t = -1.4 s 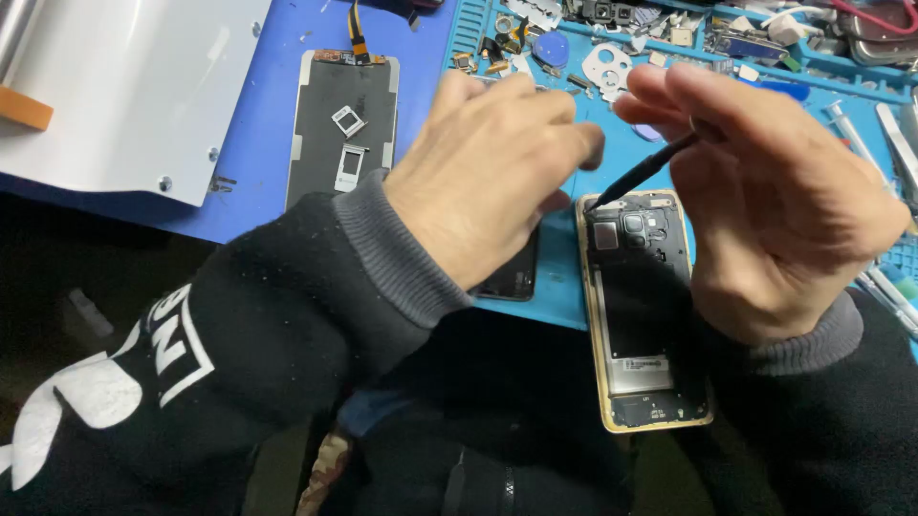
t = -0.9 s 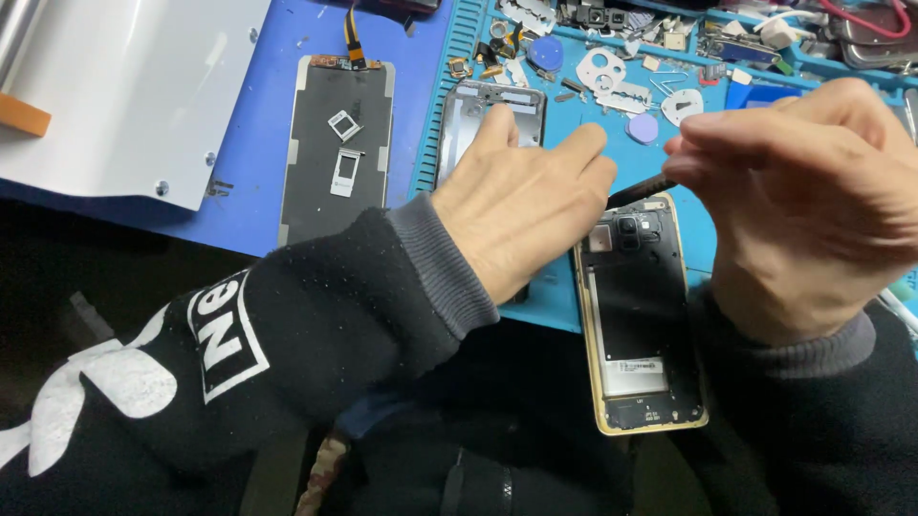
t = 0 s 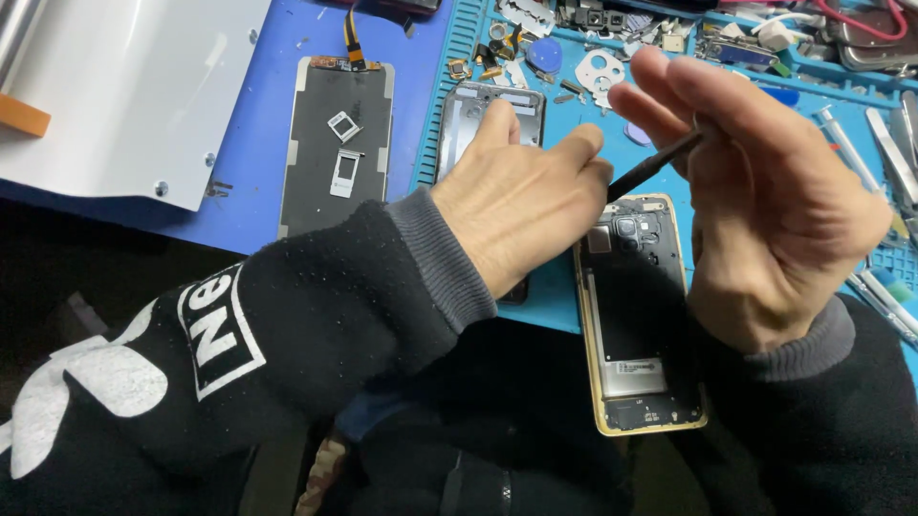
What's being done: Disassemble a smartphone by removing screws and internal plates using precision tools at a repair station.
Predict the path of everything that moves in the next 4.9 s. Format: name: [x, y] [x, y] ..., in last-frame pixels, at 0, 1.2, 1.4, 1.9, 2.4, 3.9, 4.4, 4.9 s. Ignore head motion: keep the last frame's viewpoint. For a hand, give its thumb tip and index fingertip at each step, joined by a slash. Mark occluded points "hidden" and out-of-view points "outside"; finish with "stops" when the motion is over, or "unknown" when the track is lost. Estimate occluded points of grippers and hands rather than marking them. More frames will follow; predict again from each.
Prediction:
black precision screwdriver: [653, 165] [764, 204] [762, 207] [761, 202] [758, 200] [759, 197] [815, 212] [896, 273]
gold-framed opened smartphone: [638, 314] [632, 313] [632, 313] [632, 313] [632, 313] [632, 313] [632, 313] [661, 348]
left hand: [583, 200]/[576, 196] [603, 175]/[576, 184] [598, 177]/[570, 184] [606, 159]/[574, 169] [580, 177]/[555, 192] [486, 128]/[472, 121] [619, 344]/[630, 333] [680, 280]/[697, 305]
right hand: [691, 138]/[689, 73] [814, 167]/[876, 122] [785, 169]/[841, 135] [791, 168]/[850, 130] [790, 167]/[858, 121] [789, 174]/[855, 115] outside/[838, 176] outside

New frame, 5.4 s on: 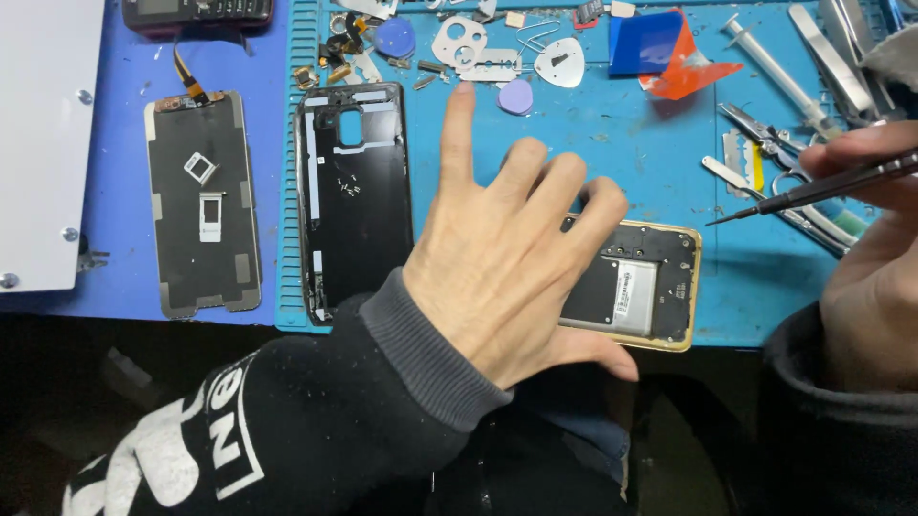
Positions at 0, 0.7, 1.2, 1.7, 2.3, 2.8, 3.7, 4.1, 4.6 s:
black precision screwdriver: [815, 191] [807, 192] [758, 231] [641, 188] [626, 194] [581, 181] [566, 219] [590, 212] [602, 191]
gold-framed opened smartphone: [585, 280] [572, 278] [562, 275] [522, 278] [550, 280] [560, 275] [560, 275] [548, 279] [558, 271]
left hand: [639, 377]/[594, 201] [623, 350]/[566, 188] [597, 344]/[545, 205] [431, 272]/[400, 177] [518, 275]/[517, 215] [542, 235]/[581, 178] [587, 250]/[559, 177] [522, 227]/[536, 221] [536, 202]/[537, 198]
right hand: outside/[858, 145] outside [879, 205]/[837, 157] [675, 149]/[727, 84] [657, 159]/[717, 100] [570, 180]/[592, 121] [569, 224]/[588, 150] [591, 210]/[613, 137] [608, 222]/[598, 134]

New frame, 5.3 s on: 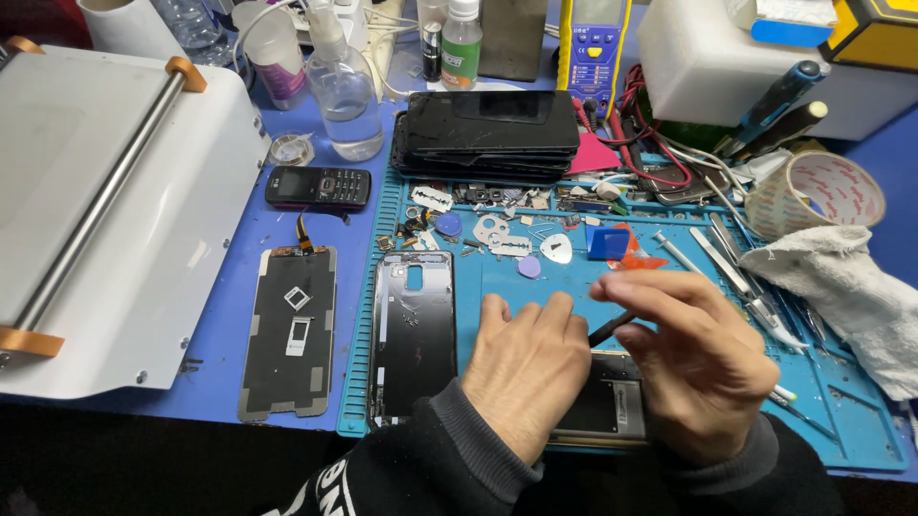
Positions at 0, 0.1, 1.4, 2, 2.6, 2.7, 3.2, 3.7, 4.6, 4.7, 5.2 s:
black precision screwdriver: [617, 322] [616, 333] [619, 323] [663, 324] [658, 330] [650, 330] [661, 342] [670, 337] [637, 344] [641, 337] [653, 345]
gold-framed opened smartphone: [582, 398] [584, 399] [583, 400] [588, 405] [561, 400] [561, 400] [561, 400] [561, 400] [561, 400] [561, 400] [586, 410]
left hand: [569, 336]/[566, 344] [570, 337]/[567, 347] [572, 340]/[565, 343] [571, 344]/[557, 352] [453, 288]/[461, 286] [394, 291]/[392, 288] [393, 315]/[387, 315] [528, 387]/[532, 353] [649, 362]/[614, 334] [655, 371]/[613, 310] [591, 361]/[595, 360]
right hand: [612, 333]/[618, 288] [617, 329]/[635, 296] [630, 330]/[626, 276] [690, 305]/[716, 257] [695, 303]/[718, 258] [685, 298]/[703, 255] [701, 310]/[710, 269] [690, 324]/[715, 295] [663, 324]/[669, 310] [663, 320]/[660, 294] [661, 318]/[687, 307]

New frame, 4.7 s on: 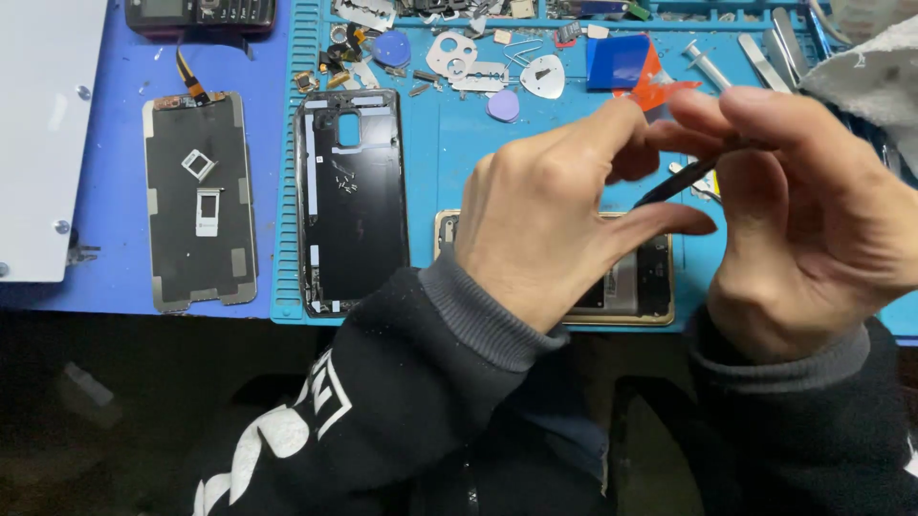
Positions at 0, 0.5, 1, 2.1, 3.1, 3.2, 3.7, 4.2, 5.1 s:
black precision screwdriver: [691, 172] [704, 182] [707, 168] [694, 183] [728, 154] [715, 162] [730, 138] [798, 149] [742, 171]
gold-framed opened smartphone: [595, 290] [599, 283] [606, 292] [609, 297] [627, 283] [625, 284] [621, 282] [498, 266] [540, 298]
left hand: [707, 223]/[656, 133] [606, 210]/[613, 208] [619, 196]/[616, 203] [632, 201]/[623, 213] [630, 196]/[623, 206] [629, 197]/[622, 207] [626, 208]/[618, 210] [655, 217]/[631, 225] [298, 182]/[291, 181]
right hand: [732, 142]/[740, 96] [723, 140]/[777, 117] [732, 151]/[786, 92] [702, 140]/[764, 107] [698, 158]/[776, 62] [709, 162]/[768, 69] [747, 146]/[777, 25] [862, 99]/outside [789, 118]/[781, 106]

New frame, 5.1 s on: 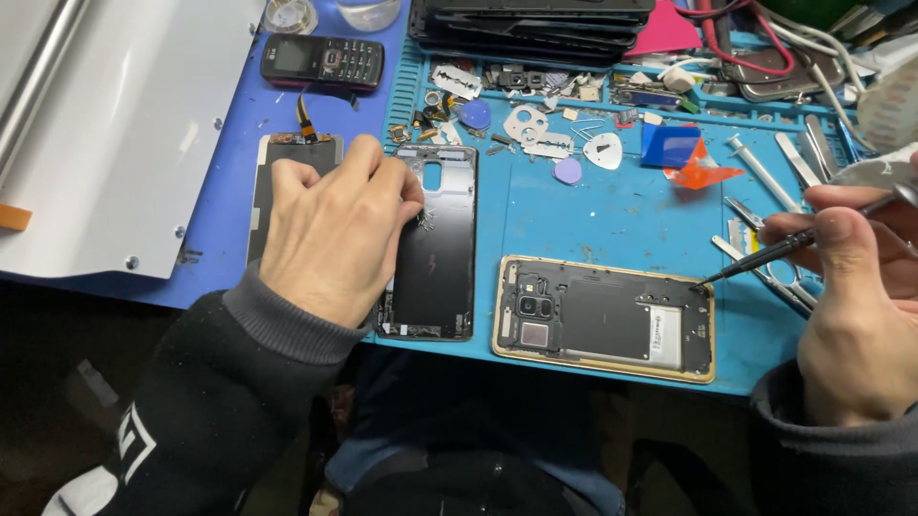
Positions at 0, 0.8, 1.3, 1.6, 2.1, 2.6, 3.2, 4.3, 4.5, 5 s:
black precision screwdriver: [792, 244] [766, 276] [751, 281] [731, 273] [719, 289] [729, 275] [736, 282] [737, 270] [740, 280] [794, 291]
gold-framed opened smartphone: [604, 318] [604, 318] [604, 318] [604, 318] [604, 318] [645, 325] [666, 347] [656, 350] [656, 350] [666, 360]
left hand: [406, 199]/[401, 198] [586, 278]/[605, 260] [616, 280]/[629, 268] [695, 307]/[726, 261] [721, 322]/[699, 248] [656, 276]/[696, 240] [661, 272]/[652, 282] [658, 278]/[648, 292] [666, 280]/[651, 294] [672, 282]/[648, 293]
right hand: [837, 205]/[829, 194] [824, 254]/[904, 206] [798, 267]/[873, 226] [719, 272]/[785, 240] [730, 261]/[800, 252] [759, 258]/[794, 218] [759, 253]/[809, 234] [779, 262]/[800, 209] [779, 252]/[815, 220] [892, 266]/[852, 242]

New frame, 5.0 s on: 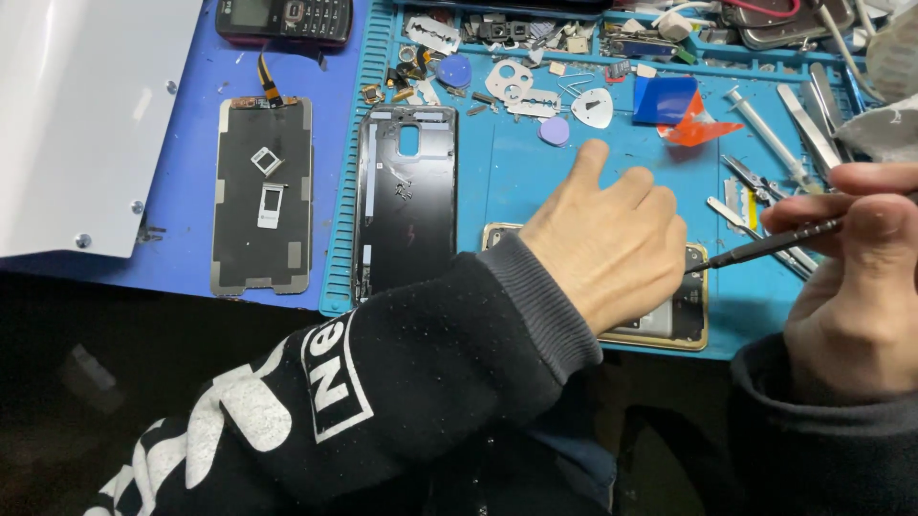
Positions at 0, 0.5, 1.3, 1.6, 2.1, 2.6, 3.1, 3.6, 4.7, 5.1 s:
black precision screwdriver: [786, 239] [783, 238] [777, 243] [762, 243] [783, 271] [733, 328] [796, 335] [798, 339] [741, 329] [766, 319]
gold-framed opened smartphone: [653, 318] [651, 317] [589, 287] [589, 287] [589, 287] [580, 281] [584, 276] [611, 280] stops
left hand: [659, 236]/[633, 250] [662, 237]/[638, 248] [554, 157]/[557, 159] [380, 162]/[366, 161] [374, 186]/[396, 134] [498, 317]/[507, 223] [539, 329]/[568, 241] [574, 328]/[599, 260] [765, 375]/[801, 288] [777, 351]/[755, 310]
right hand: [891, 206]/[849, 183] [893, 195]/[855, 170] [877, 197]/[842, 169] [868, 188]/[822, 160] [898, 243]/[860, 204] [839, 321]/[816, 309] [908, 331]/[885, 279] [891, 339]/[865, 323] [772, 343]/[807, 307] [749, 361]/[811, 300]

